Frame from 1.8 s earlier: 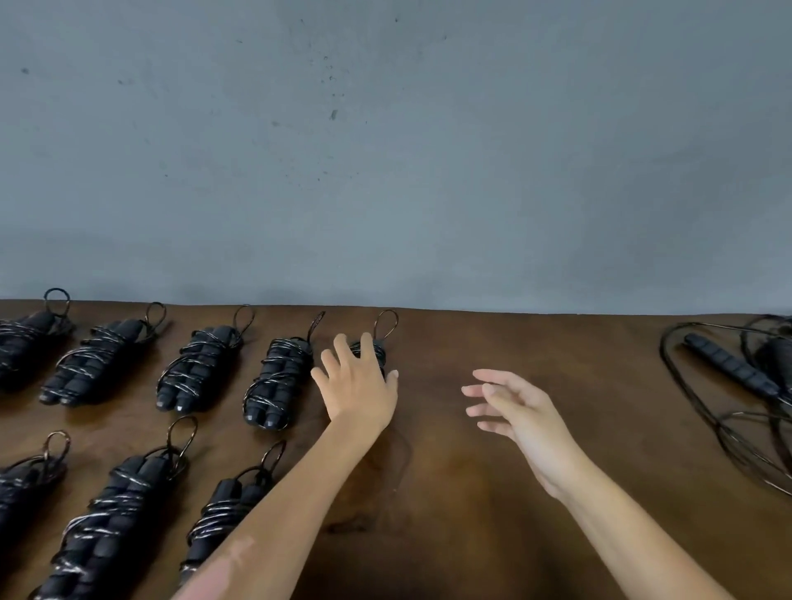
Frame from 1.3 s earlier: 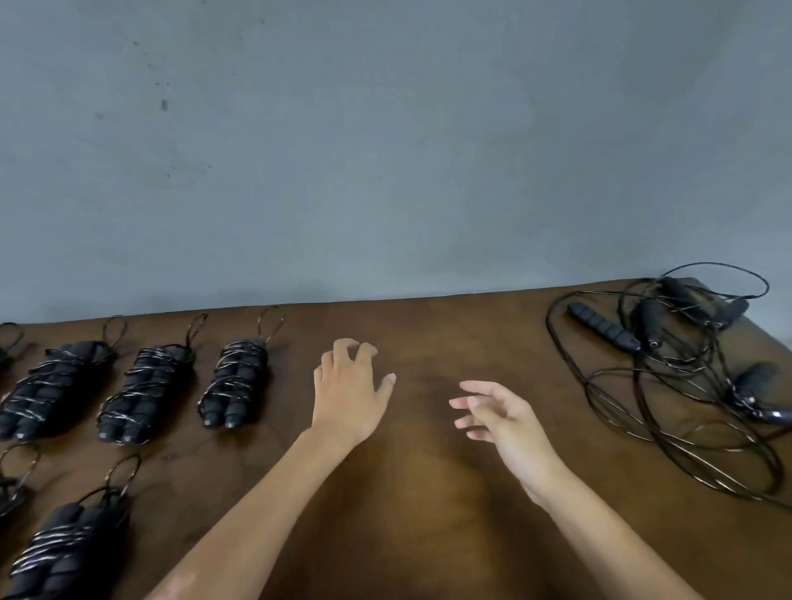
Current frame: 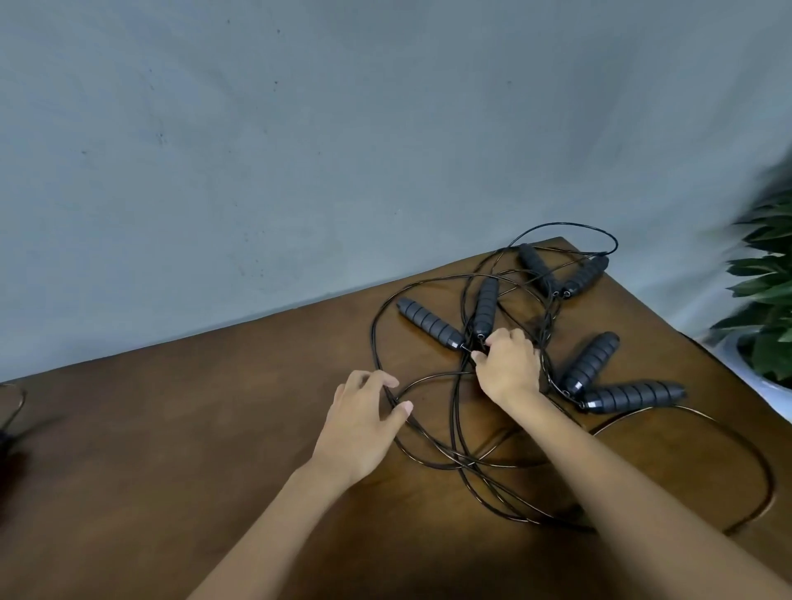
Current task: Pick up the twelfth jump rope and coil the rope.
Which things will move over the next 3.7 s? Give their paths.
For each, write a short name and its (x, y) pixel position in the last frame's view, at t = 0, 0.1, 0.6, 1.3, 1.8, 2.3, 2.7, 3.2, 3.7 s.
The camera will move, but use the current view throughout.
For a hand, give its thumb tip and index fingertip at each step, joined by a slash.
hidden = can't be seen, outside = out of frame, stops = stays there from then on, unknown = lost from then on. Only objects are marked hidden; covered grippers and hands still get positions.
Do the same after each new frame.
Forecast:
black jump rope with foam handles: (460, 329) (460, 328) (448, 306) (334, 339) (380, 352) (395, 363) (382, 373) (298, 362) (271, 382)
left hand: (407, 400)/(400, 382) (408, 396)/(401, 380) (400, 375)/(403, 374) (341, 325)/(370, 321) (411, 381)/(435, 367) (426, 401)/(448, 384) (413, 420)/(436, 406) (352, 404)/(372, 400) (312, 421)/(310, 419)
right hand: (477, 350)/(490, 341) (478, 351)/(490, 348) (472, 302)/(455, 320) (367, 418)/(363, 445) (380, 335)/(366, 329) (379, 349)/(374, 322) (355, 361)/(350, 336) (302, 461)/(315, 400) (368, 511)/(383, 538)

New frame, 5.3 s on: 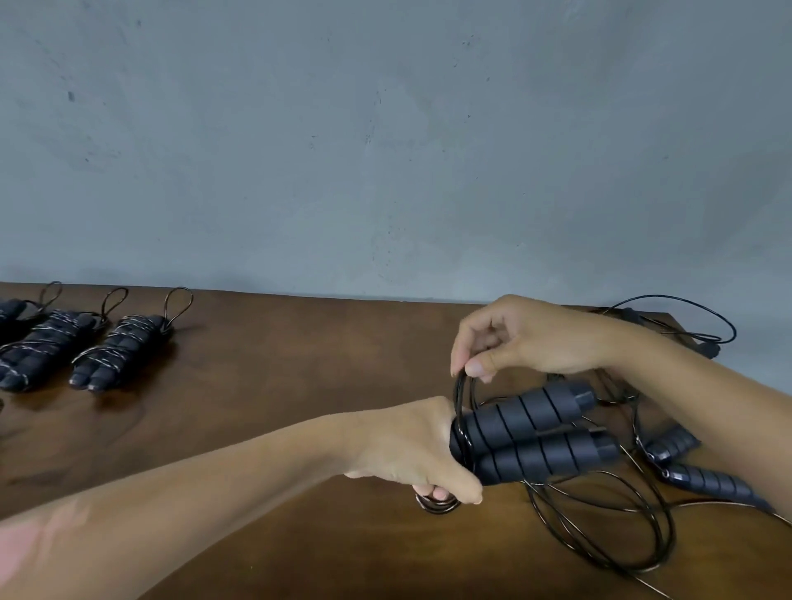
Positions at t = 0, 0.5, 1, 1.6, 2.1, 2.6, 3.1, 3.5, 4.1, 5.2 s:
black jump rope with foam handles: (517, 439) (422, 339) (393, 341) (442, 413) (463, 420) (419, 348) (386, 337) (422, 372) (457, 408) (299, 344)
left hand: (474, 487)/(477, 478) (428, 394)/(436, 391) (412, 372)/(406, 376) (444, 451)/(411, 430) (453, 467)/(425, 440) (430, 380)/(417, 387) (398, 356)/(386, 373) (432, 403)/(404, 402) (452, 450)/(436, 426) (324, 358)/(319, 377)
right hand: (466, 369)/(460, 368) (454, 380)/(440, 385) (462, 404)/(453, 412) (456, 393)/(469, 385) (443, 362)/(442, 360) (448, 383)/(428, 395) (469, 382)/(460, 382) (495, 356)/(456, 349) (464, 344)/(470, 331) (403, 365)/(409, 398)

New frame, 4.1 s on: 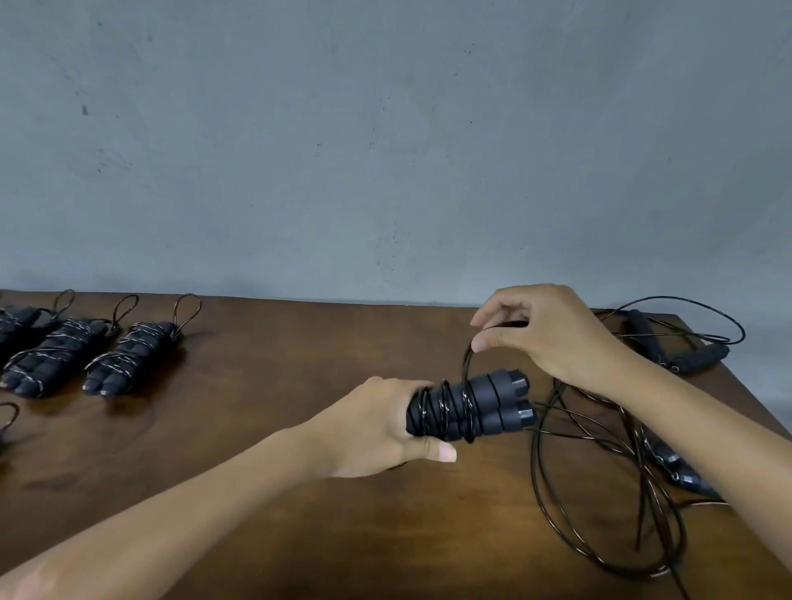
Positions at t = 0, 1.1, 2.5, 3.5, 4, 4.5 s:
black jump rope with foam handles: (460, 409) (304, 348) (242, 368) (241, 402) (241, 441) (223, 424)
left hand: (456, 451)/(440, 427) (329, 361)/(324, 380) (223, 405)/(243, 420) (245, 443)/(227, 435) (221, 481)/(215, 446) (215, 466)/(219, 421)
right hand: (466, 346)/(472, 333) (406, 367)/(413, 400) (318, 339)/(293, 343) (281, 357)/(284, 369) (267, 397)/(264, 394) (195, 372)/(209, 361)

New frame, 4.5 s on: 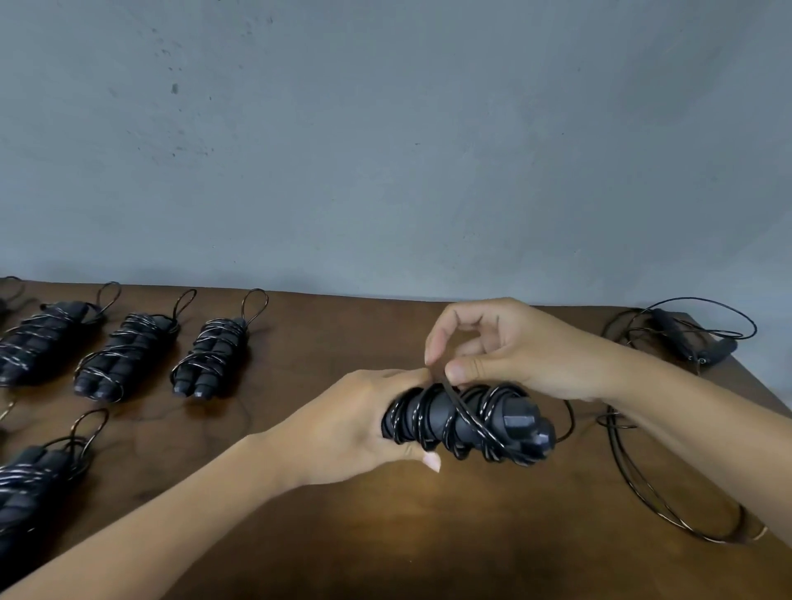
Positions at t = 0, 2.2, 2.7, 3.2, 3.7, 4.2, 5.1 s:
black jump rope with foam handles: (460, 423) (491, 455) (475, 442) (427, 351) (394, 365) (405, 393) (433, 452)
left hand: (447, 464)/(433, 421) (453, 498)/(448, 407) (453, 513)/(448, 345) (436, 422)/(436, 403) (408, 385)/(420, 405) (431, 430)/(372, 357) (449, 476)/(423, 455)
right hand: (442, 375)/(438, 363) (424, 381)/(414, 387) (409, 410)/(425, 401) (418, 407)/(421, 415) (384, 419)/(380, 450) (414, 438)/(421, 468) (443, 465)/(451, 432)

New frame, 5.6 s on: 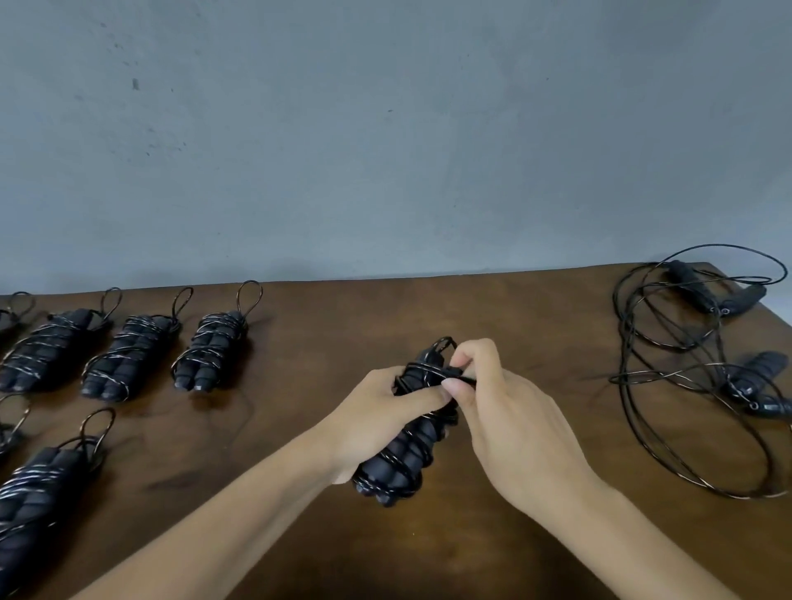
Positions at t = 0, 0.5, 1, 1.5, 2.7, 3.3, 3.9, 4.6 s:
black jump rope with foam handles: (408, 430) (421, 416) (433, 382) (504, 390) (665, 475) (619, 539) (363, 523) (169, 517)
left hand: (450, 392)/(445, 408) (444, 351)/(461, 369) (456, 345)/(454, 355) (540, 380)/(509, 392) (698, 474)/(643, 472) (643, 463)/(633, 482) (395, 455)/(404, 482) (165, 474)/(214, 475)
right hand: (450, 383)/(454, 370) (452, 360)/(441, 349) (508, 350)/(478, 386) (569, 361)/(548, 362) (695, 462)/(668, 388) (677, 468)/(646, 401) (409, 427)/(401, 412) (230, 432)/(228, 416)

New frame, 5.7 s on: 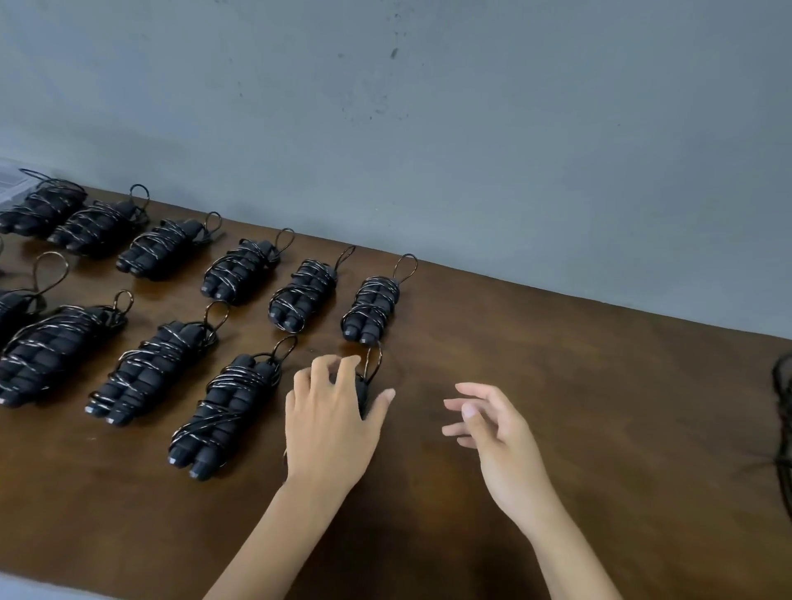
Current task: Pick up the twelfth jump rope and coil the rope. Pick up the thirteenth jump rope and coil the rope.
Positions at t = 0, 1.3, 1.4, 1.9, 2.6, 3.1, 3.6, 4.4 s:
left hand: (392, 384)/(355, 355) outside outside outside outside outside outside outside
right hand: (469, 405)/(456, 389) outside outside outside outside outside outside outside

